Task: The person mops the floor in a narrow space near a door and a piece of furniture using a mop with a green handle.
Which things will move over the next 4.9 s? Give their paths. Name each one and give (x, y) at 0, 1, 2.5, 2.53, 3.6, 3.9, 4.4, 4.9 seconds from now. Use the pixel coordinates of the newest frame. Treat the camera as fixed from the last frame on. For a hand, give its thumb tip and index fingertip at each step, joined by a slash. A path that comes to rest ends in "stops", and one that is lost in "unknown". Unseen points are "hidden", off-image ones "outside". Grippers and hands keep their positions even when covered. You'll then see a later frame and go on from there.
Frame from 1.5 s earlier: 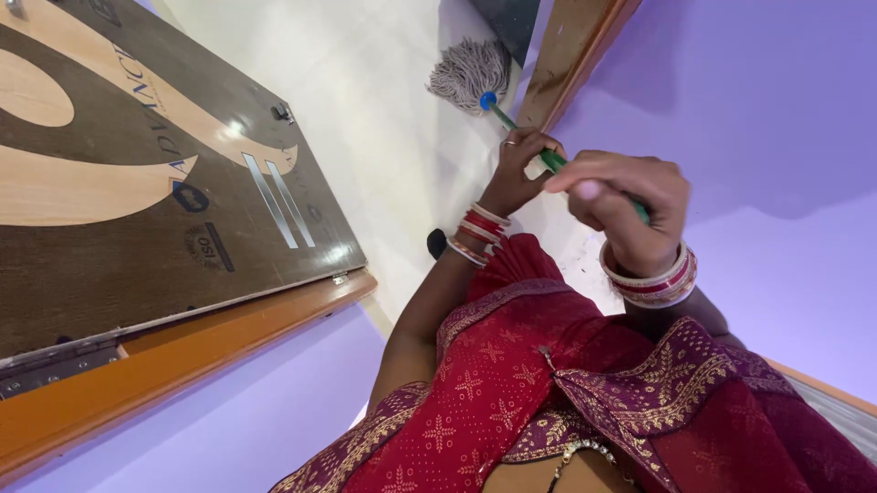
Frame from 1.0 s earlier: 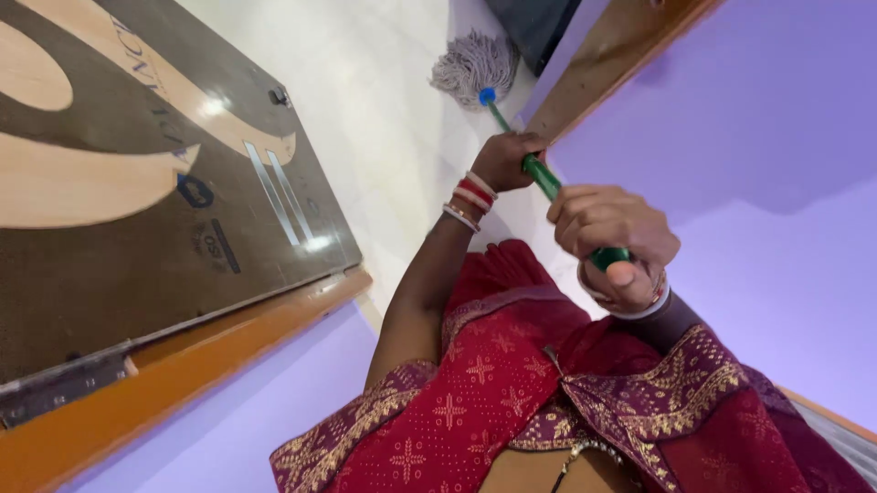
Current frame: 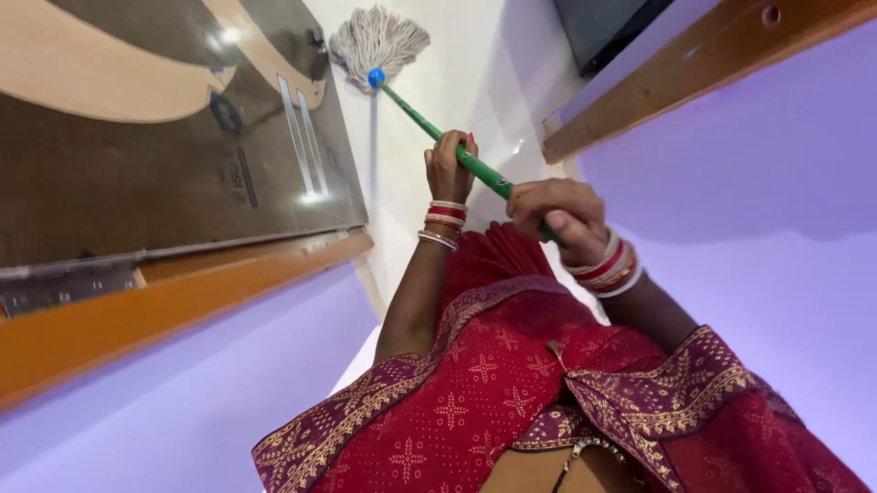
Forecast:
string mop with green handle: (422, 123) (441, 218) (537, 152) (533, 154) (489, 230) (557, 131) (604, 70) (425, 52)
left hand: (472, 139)/(466, 144) (523, 194)/(516, 201) (575, 181)/(571, 180) (571, 182)/(566, 181) (579, 222)/(566, 226) (629, 148)/(607, 157) (608, 126)/(614, 101) (453, 120)/(447, 98)
right hand: (553, 216)/(522, 223) (740, 255)/(673, 256) (681, 264)/(663, 267) (678, 269)/(659, 274) (851, 299)/(801, 244) (784, 226)/(804, 213) (732, 177)/(718, 167) (524, 171)/(503, 163)

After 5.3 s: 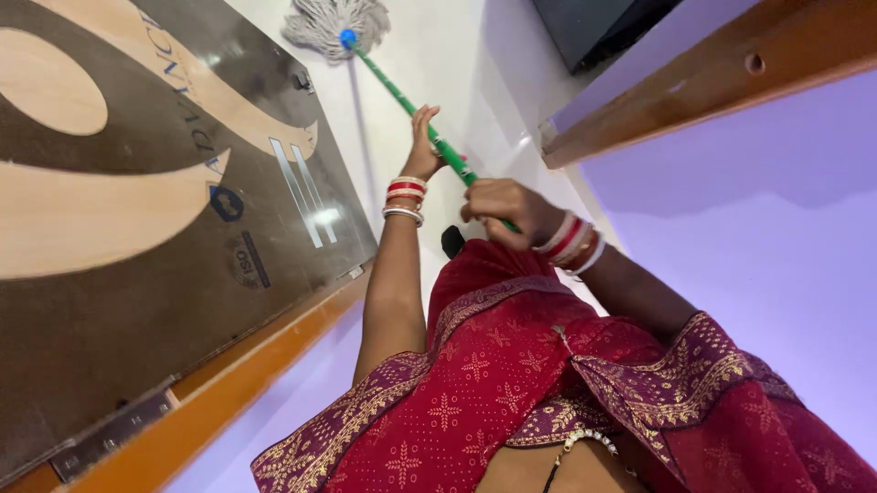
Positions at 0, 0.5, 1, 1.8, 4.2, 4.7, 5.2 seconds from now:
string mop with green handle: (393, 92) (482, 125) (464, 140) (437, 228) (434, 198) (405, 182) (433, 142)
left hand: (467, 157)/(439, 108) (525, 174)/(527, 142) (502, 182)/(495, 151) (500, 237)/(490, 200) (425, 203)/(327, 121) (398, 94)/(349, 38) outside
right hand: (488, 222)/(471, 223) (565, 256)/(528, 249) (488, 268)/(472, 260) (586, 371)/(557, 348) (376, 129)/(408, 101) (404, 167)/(404, 134) (434, 142)/(449, 129)

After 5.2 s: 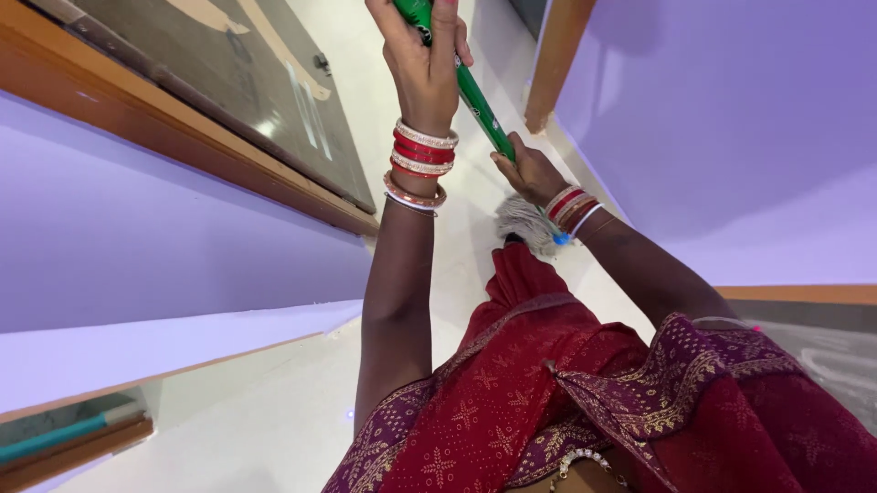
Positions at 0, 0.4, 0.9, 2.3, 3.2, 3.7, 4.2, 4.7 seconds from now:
string mop with green handle: (499, 140) (527, 155) (540, 147) (412, 41) (433, 27) (502, 50) (513, 64) (414, 90)
left hand: outside outside (567, 168)/(522, 80) (475, 76)/(475, 66) (478, 66)/(477, 48) (542, 112)/(549, 93) (526, 118)/(536, 118) (510, 140)/(513, 145)
right hand: (493, 158)/(503, 150) (508, 161)/(519, 145) (491, 117)/(482, 84) (436, 112)/(430, 101) (454, 102)/(449, 99) (500, 138)/(494, 121) (495, 120)/(502, 105) (431, 151)/(438, 147)

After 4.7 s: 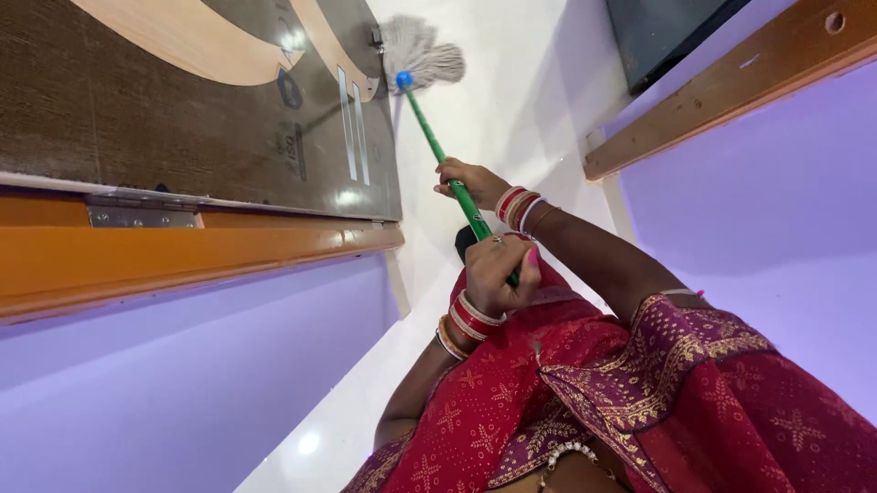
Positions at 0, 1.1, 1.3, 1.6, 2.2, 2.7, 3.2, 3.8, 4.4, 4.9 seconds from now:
string mop with green handle: (429, 137) (586, 116) (536, 100) (433, 111) (429, 145) (455, 221) (529, 177) (518, 132) (463, 38) outside
left hand: (528, 252)/(531, 256) (548, 233)/(541, 243) (488, 217)/(490, 233) (503, 233)/(497, 244) (513, 308)/(502, 313) (467, 454)/(493, 393) (701, 452)/(718, 366) (760, 370)/(755, 243) (567, 24)/(552, 54) (484, 10)/(488, 43)
right hand: (439, 191)/(447, 185) (539, 158)/(547, 154) (496, 150)/(502, 149) (442, 169)/(447, 165) (440, 207)/(448, 204) (435, 244)/(447, 241) (504, 214)/(508, 209) (505, 168)/(508, 166) (471, 97)/(470, 95) (447, 48)/(446, 40)

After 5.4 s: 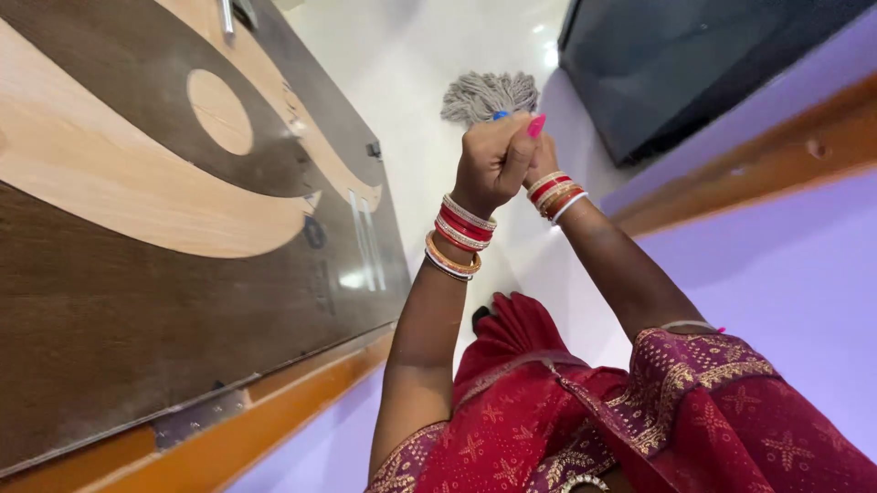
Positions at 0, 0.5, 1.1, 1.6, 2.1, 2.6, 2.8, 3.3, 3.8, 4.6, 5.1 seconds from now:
string mop with green handle: (499, 115) (600, 192) (467, 179) (390, 172) (498, 239) (491, 213) (477, 196) (462, 120) (510, 144) (565, 227) (562, 157)
left hand: (531, 126)/(527, 155) (567, 135)/(623, 174) (360, 189)/(456, 175) (360, 207)/(450, 171) (456, 195)/(508, 190) (586, 247)/(585, 214) (556, 231)/(548, 194) (534, 183)/(515, 181) (587, 246)/(559, 241) (658, 378)/(669, 370) (598, 279)/(615, 269)
right hand: (497, 146)/(505, 138) (546, 207)/(551, 201) (454, 175)/(456, 173) (413, 189)/(409, 198) (465, 196)/(461, 193) (500, 203)/(493, 196) (487, 204)/(479, 192) (470, 150)/(465, 147) (513, 187)/(511, 182) (544, 321)/(549, 315) (563, 249)/(562, 232)

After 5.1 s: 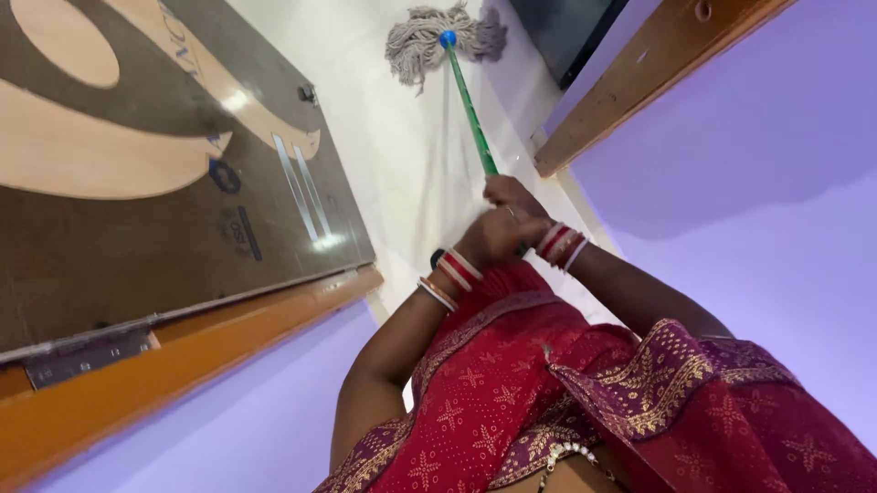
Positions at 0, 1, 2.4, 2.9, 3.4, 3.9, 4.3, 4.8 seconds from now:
string mop with green handle: (470, 112) (425, 144) (289, 66) (356, 118) (428, 170) (412, 185) (386, 145) (343, 95)
left hand: (526, 241)/(540, 229) (479, 258)/(493, 232) (368, 137)/(367, 116) (476, 206)/(472, 186) (451, 218)/(442, 192) (457, 219)/(449, 197) (434, 187)/(422, 166) (386, 181)/(385, 145)
right hand: (493, 211)/(489, 193) (442, 241)/(439, 231) (350, 150)/(352, 145) (426, 204)/(428, 198) (478, 246)/(468, 232) (470, 299)/(473, 307) (431, 257)/(436, 264) (383, 233)/(391, 231)

